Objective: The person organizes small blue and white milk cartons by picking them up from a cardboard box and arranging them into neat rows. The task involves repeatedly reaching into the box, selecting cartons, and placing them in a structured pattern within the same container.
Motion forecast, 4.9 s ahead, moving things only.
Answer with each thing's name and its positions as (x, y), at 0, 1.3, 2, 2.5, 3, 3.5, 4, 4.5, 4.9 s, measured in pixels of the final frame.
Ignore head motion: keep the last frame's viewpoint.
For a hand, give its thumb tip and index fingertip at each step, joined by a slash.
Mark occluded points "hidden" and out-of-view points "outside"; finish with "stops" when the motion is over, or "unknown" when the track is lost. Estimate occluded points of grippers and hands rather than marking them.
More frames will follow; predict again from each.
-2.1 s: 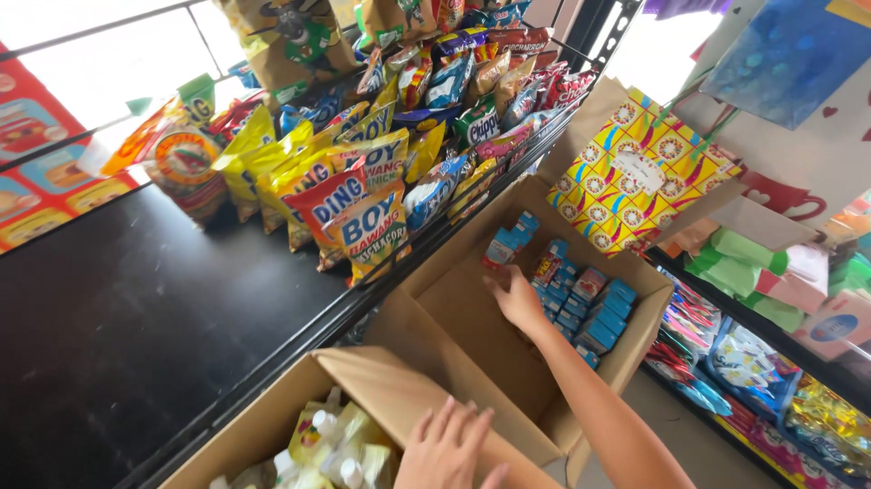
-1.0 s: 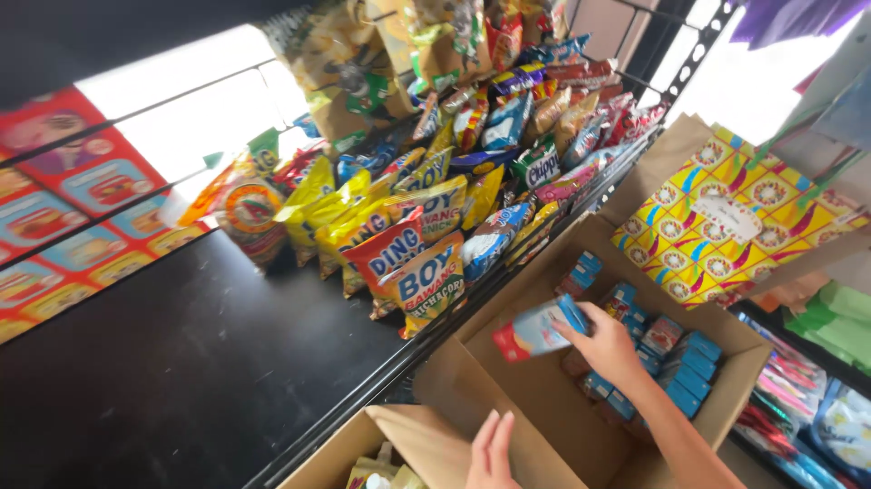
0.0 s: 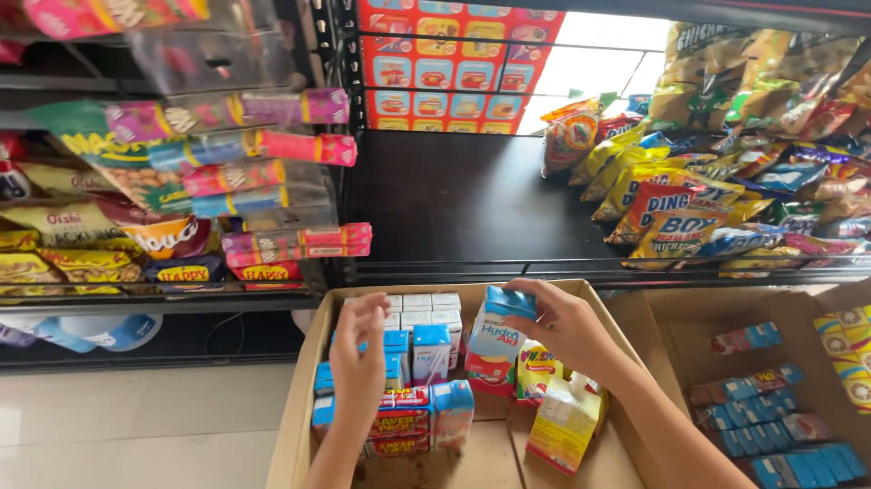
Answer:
Dutch Mill Saver Pack multipack: (746, 384) (746, 384) (746, 384) (746, 384) (754, 403) (753, 406) (749, 415) (841, 426) (678, 418)
left hand: (382, 313)/(390, 304) (431, 363)/(416, 322) (418, 396)/(408, 358) unknown
right hand: (507, 327)/(507, 289) (421, 392)/(415, 346) (719, 346)/(705, 321) (703, 431)/(735, 447) (705, 416)/(732, 437) (707, 418)/(741, 445) (752, 425)/(739, 448) outside (767, 434)/(726, 400)

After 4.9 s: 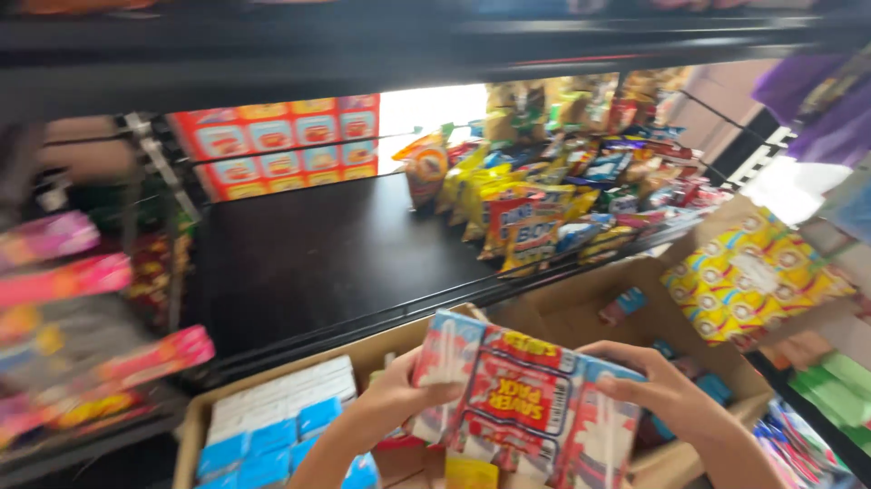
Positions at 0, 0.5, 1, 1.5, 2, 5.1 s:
Dutch Mill Saver Pack multipack: (524, 401) outside outside outside outside hidden
left hand: (464, 385)/(467, 365) outside/(281, 457) outside outside outside unknown
right hand: (603, 384)/(579, 364) (427, 391)/(419, 376) outside/(370, 463) outside outside/(349, 488) (624, 446)/(646, 442)

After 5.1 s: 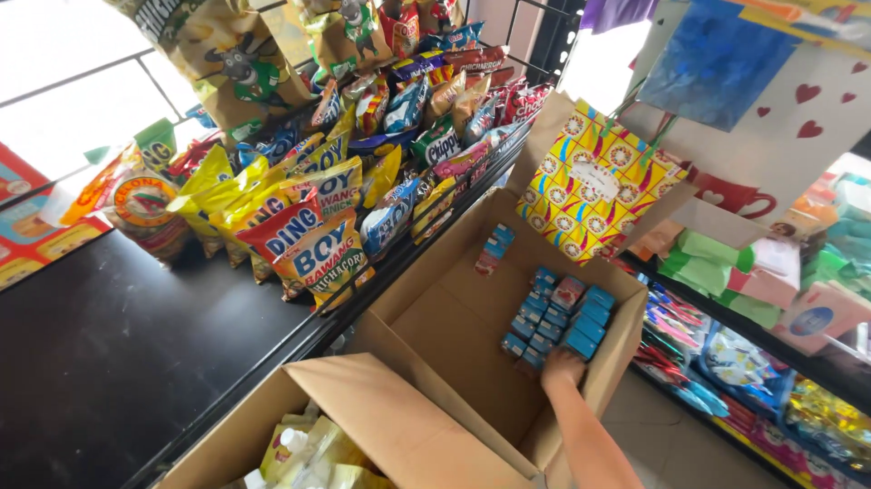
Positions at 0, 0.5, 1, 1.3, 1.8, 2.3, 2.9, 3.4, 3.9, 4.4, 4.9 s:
pair of blue-topped Dutch Mill cartons: (572, 353) (585, 343) (571, 375) (565, 385) (514, 477) outside outside outside outside stops
small blue and pink milk carton: hidden hidden hidden hidden hidden hidden hidden (526, 424) (542, 355) (490, 383) (474, 413)
right hand: (540, 363)/(557, 350) (566, 362)/(586, 329) (561, 374)/(563, 359) (561, 389)/(568, 359) outside/(503, 429) outside outside outside/(378, 443) (528, 368)/(537, 351) (502, 390)/(498, 372) (520, 357)/(521, 336)

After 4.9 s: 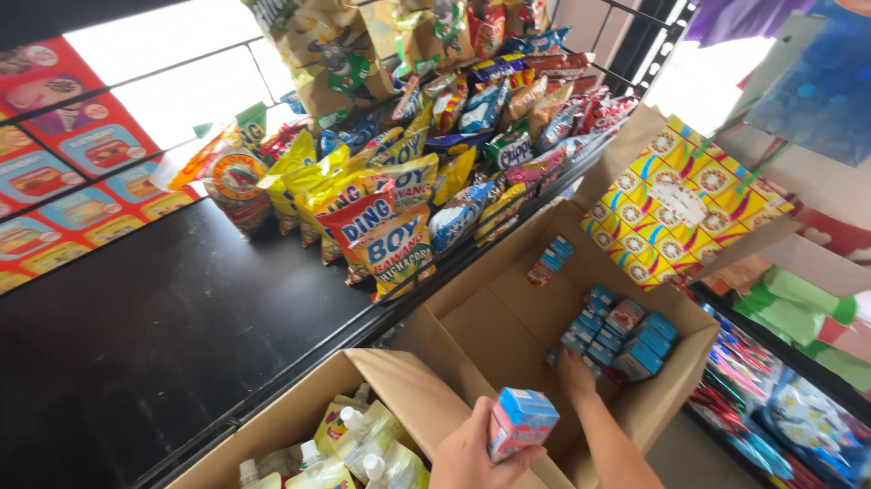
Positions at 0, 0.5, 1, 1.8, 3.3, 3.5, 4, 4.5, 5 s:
small blue and pink milk carton: (520, 422) (523, 400) (526, 386) outside hidden hidden hidden hidden hidden
small blue and pink milk carton: (558, 356) hidden hidden outside outside hidden hidden hidden hidden
small blue and pink milk carton: hidden hidden hidden hidden (589, 394) (589, 394) (589, 394) (592, 371) (554, 364)

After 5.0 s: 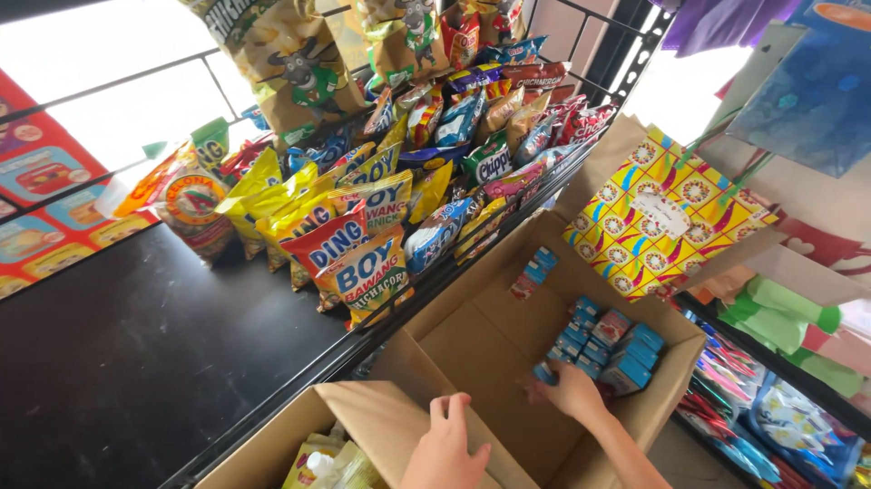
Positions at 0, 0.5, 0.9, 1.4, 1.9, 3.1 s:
small blue and pink milk carton: (540, 379) (496, 380) (491, 386) (478, 379) outside outside
small blue and pink milk carton: (558, 356) (557, 357) (556, 358) (529, 343) (474, 464) outside
left hand: (485, 448)/(468, 403) (513, 409)/(488, 394) (504, 414)/(480, 390) (502, 403)/(479, 380) outside outside
right hand: (543, 386)/(554, 369) (537, 336)/(539, 334) (561, 371)/(564, 349) (548, 341)/(545, 334) (508, 449)/(493, 402) outside

